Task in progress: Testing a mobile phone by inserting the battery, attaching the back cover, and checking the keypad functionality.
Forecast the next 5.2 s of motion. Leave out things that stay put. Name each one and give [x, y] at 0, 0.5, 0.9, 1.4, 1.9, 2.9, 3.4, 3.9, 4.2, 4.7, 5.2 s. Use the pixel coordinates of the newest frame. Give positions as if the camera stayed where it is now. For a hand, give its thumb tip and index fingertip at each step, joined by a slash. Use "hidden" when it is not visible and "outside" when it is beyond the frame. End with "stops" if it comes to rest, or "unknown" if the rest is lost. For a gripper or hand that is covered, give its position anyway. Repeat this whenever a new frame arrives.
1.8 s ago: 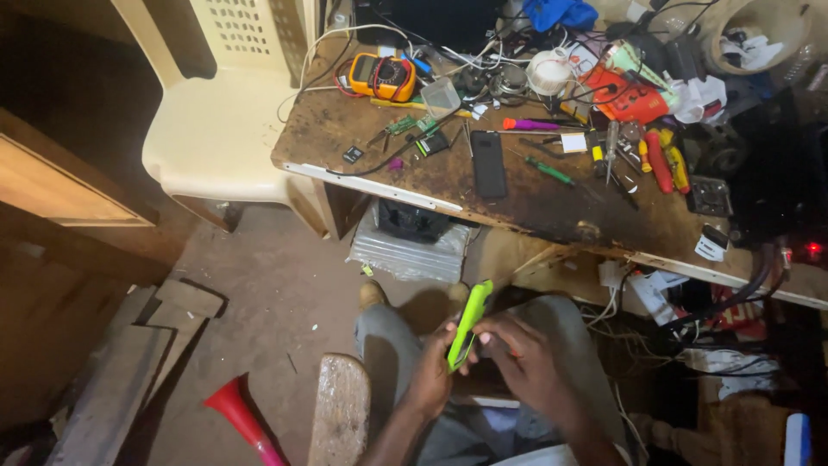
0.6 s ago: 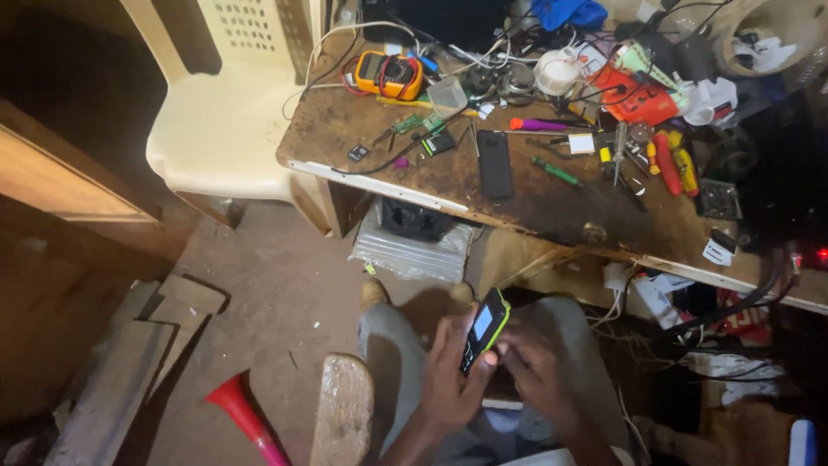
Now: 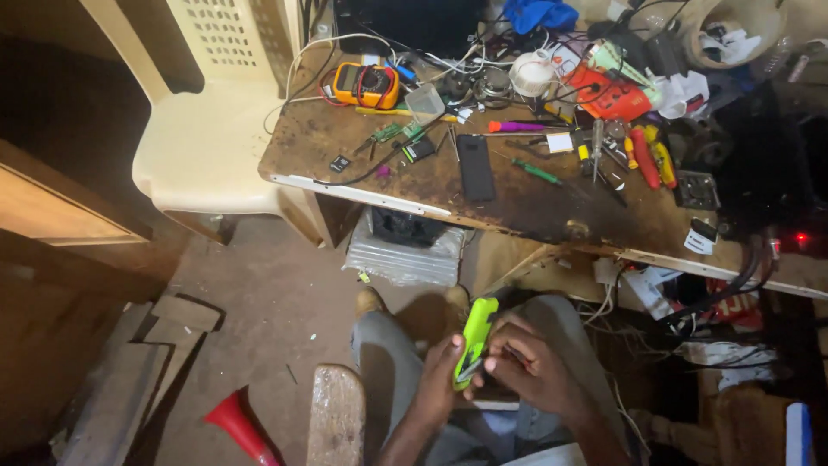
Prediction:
lime green mobile phone: [474, 342] [449, 330] [440, 326] [446, 327] [450, 326] [447, 334] [449, 336] [438, 326] [444, 327] [451, 329] [452, 333]
red phone battery: hidden [604, 211] [502, 312] [477, 340] [466, 353] [445, 357] [448, 358] [440, 347] [446, 348] [452, 352] [451, 355]
grey and white phone battery: [470, 368] [532, 251] [566, 189] stops
left hand: [457, 336]/[481, 353] [425, 324]/[463, 320] [415, 323]/[456, 316] [422, 323]/[466, 320] [426, 323]/[466, 324] [440, 329]/[453, 327] [441, 336]/[448, 334] [432, 323]/[447, 315] [439, 324]/[453, 315] [448, 331]/[461, 319] [445, 333]/[462, 323]
right hand: [488, 356]/[496, 362] [583, 206]/[586, 200] [507, 306]/[491, 299] [477, 340]/[471, 322] [474, 359]/[465, 342] [451, 357]/[441, 338] [453, 357]/[447, 346] [538, 256]/[535, 255] [637, 195]/[635, 191] [636, 187]/[642, 190] [491, 322]/[483, 321]

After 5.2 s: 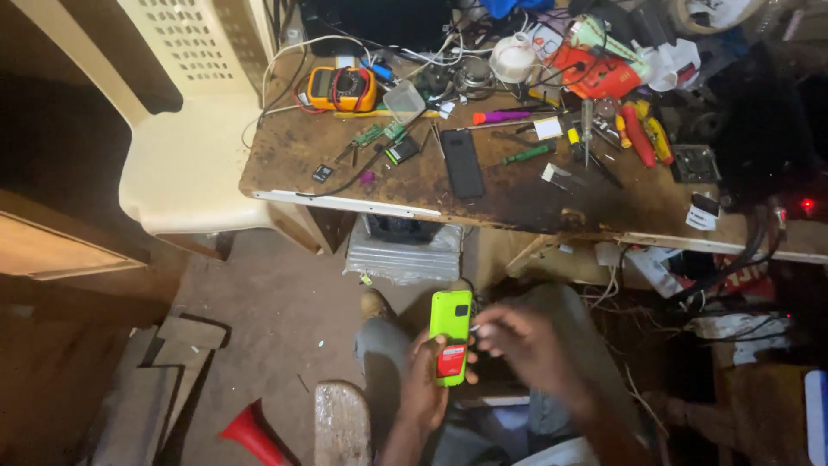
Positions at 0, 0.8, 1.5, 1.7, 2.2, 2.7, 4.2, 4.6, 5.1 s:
lime green mobile phone: [449, 338] [454, 340] [454, 339] [456, 340] [460, 341] [467, 344] [452, 338] stops
left hand: [442, 338]/[459, 326] [450, 342]/[465, 335] [459, 354]/[465, 349] [459, 356]/[467, 345] [440, 343]/[462, 355] [451, 344]/[465, 360] [460, 348]/[463, 342] stops
right hand: [488, 324]/[480, 323] [471, 354]/[455, 349] [471, 351]/[459, 344] [476, 347]/[465, 343] [475, 355]/[469, 353] [483, 353]/[479, 355] [470, 346]/[458, 341] [470, 345]/[467, 325] [469, 342]/[470, 341]

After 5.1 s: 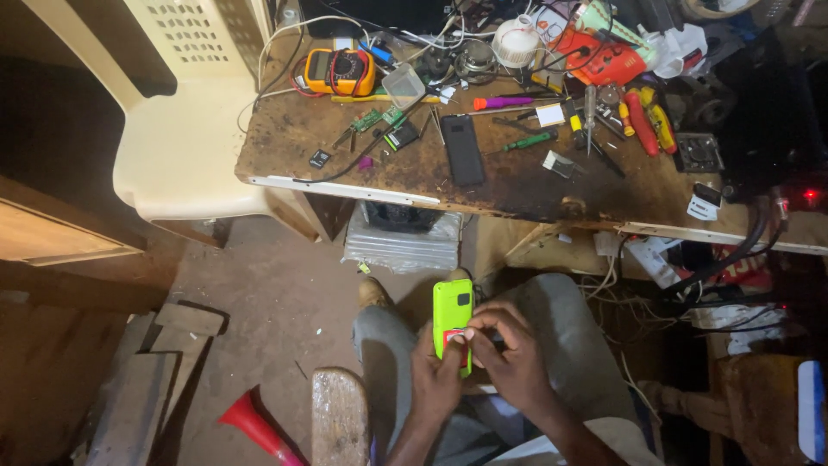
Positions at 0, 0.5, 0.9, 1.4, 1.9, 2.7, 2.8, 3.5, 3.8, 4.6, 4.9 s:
lime green mobile phone: [453, 328] [455, 329] [456, 325] [469, 315] [463, 317] [381, 323] [392, 324] [452, 327] [470, 335] [505, 348] [506, 348]
red phone battery: [455, 344] [457, 344] [458, 340] [462, 339] [468, 338] [387, 345] [397, 345] [454, 349] [470, 355] [498, 370] [498, 370]
left hand: [457, 337]/[463, 331] [460, 339]/[465, 335] [459, 340]/[463, 339] [466, 350]/[474, 321] [462, 345]/[470, 333] [370, 329]/[405, 329] [382, 329]/[416, 333] [464, 348]/[454, 324] [487, 348]/[477, 330] [522, 373]/[508, 372] [522, 372]/[506, 373]
right hand: [470, 331]/[471, 330] [472, 331]/[472, 329] [470, 336]/[464, 325] [478, 333]/[479, 329] [504, 288]/[501, 295] [814, 368]/outside outside outside outside [528, 363]/[519, 357] [523, 363]/[523, 361]

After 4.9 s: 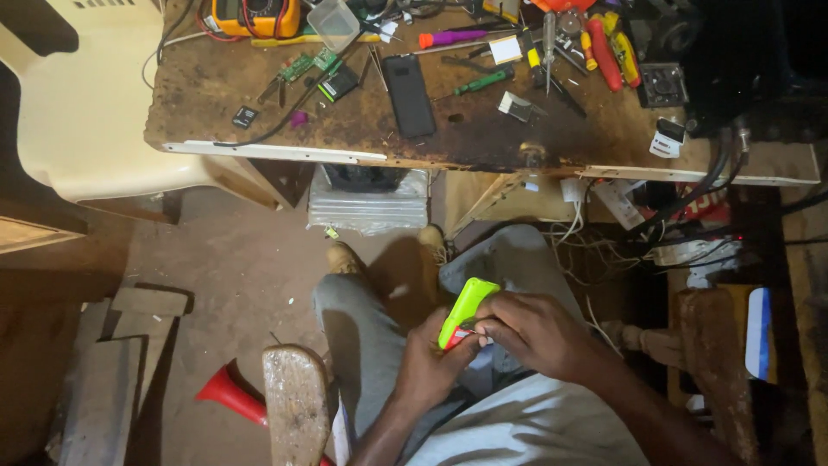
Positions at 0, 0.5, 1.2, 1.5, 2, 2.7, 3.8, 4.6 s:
lime green mobile phone: [466, 313] [462, 312] [459, 313] [460, 312] [460, 315] [459, 313] [458, 307] [446, 315]
left hand: [482, 337]/[466, 339] [480, 337]/[464, 339] [478, 338]/[467, 336] [478, 338]/[465, 336] [479, 341]/[470, 335] [489, 349]/[467, 333] [455, 335]/[465, 325] [448, 329]/[451, 324]

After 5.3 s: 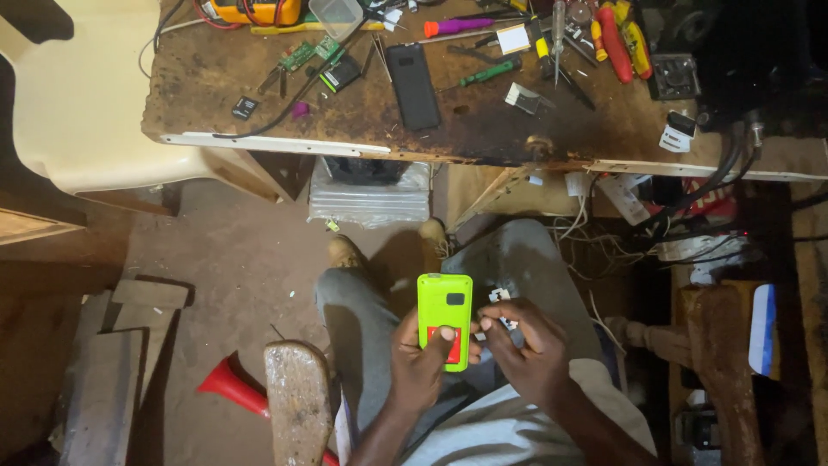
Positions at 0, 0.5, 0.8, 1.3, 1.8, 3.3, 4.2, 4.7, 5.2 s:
metal razor blade: [507, 324] [486, 331] [490, 321] [469, 325] [474, 323] [470, 321] [462, 313] stops
left hand: [451, 327]/[456, 304] [453, 328]/[457, 308] [440, 330]/[451, 305] [442, 329]/[454, 318] [448, 331]/[459, 326] [442, 331]/[450, 315] stops
right hand: [490, 322]/[488, 313] [499, 327]/[485, 316] [494, 335]/[489, 304] [485, 327]/[478, 314] [492, 320]/[485, 315] [472, 338]/[482, 343] [473, 325]/[471, 328] [474, 330]/[476, 327] [468, 329]/[474, 328]

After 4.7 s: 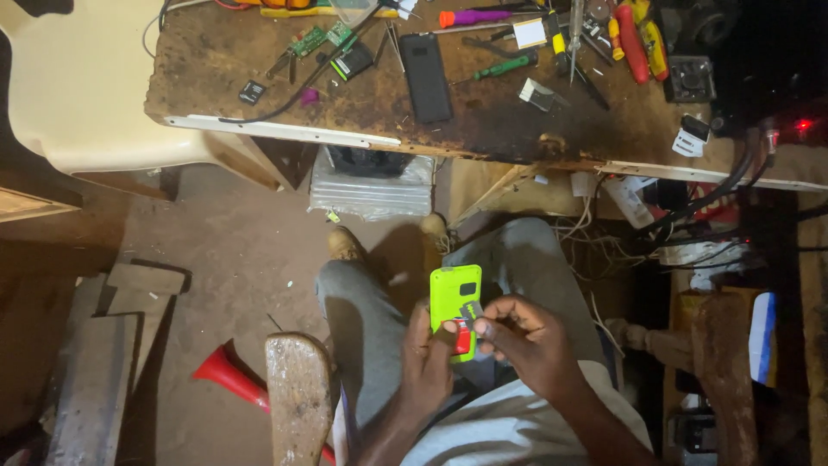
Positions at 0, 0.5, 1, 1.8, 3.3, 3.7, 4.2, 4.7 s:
left hand: [450, 324]/[458, 312] [451, 324]/[459, 311] [458, 320]/[454, 295] [456, 318]/[445, 281] [435, 309]/[458, 301] [438, 311]/[460, 300] [454, 334]/[466, 308] [463, 324]/[466, 306]
right hand: [481, 329]/[483, 325] [475, 327]/[480, 326] [512, 313]/[517, 319] [510, 316]/[515, 314] [471, 332]/[473, 299] [470, 334]/[475, 300] [469, 334]/[473, 300] [479, 340]/[483, 306]

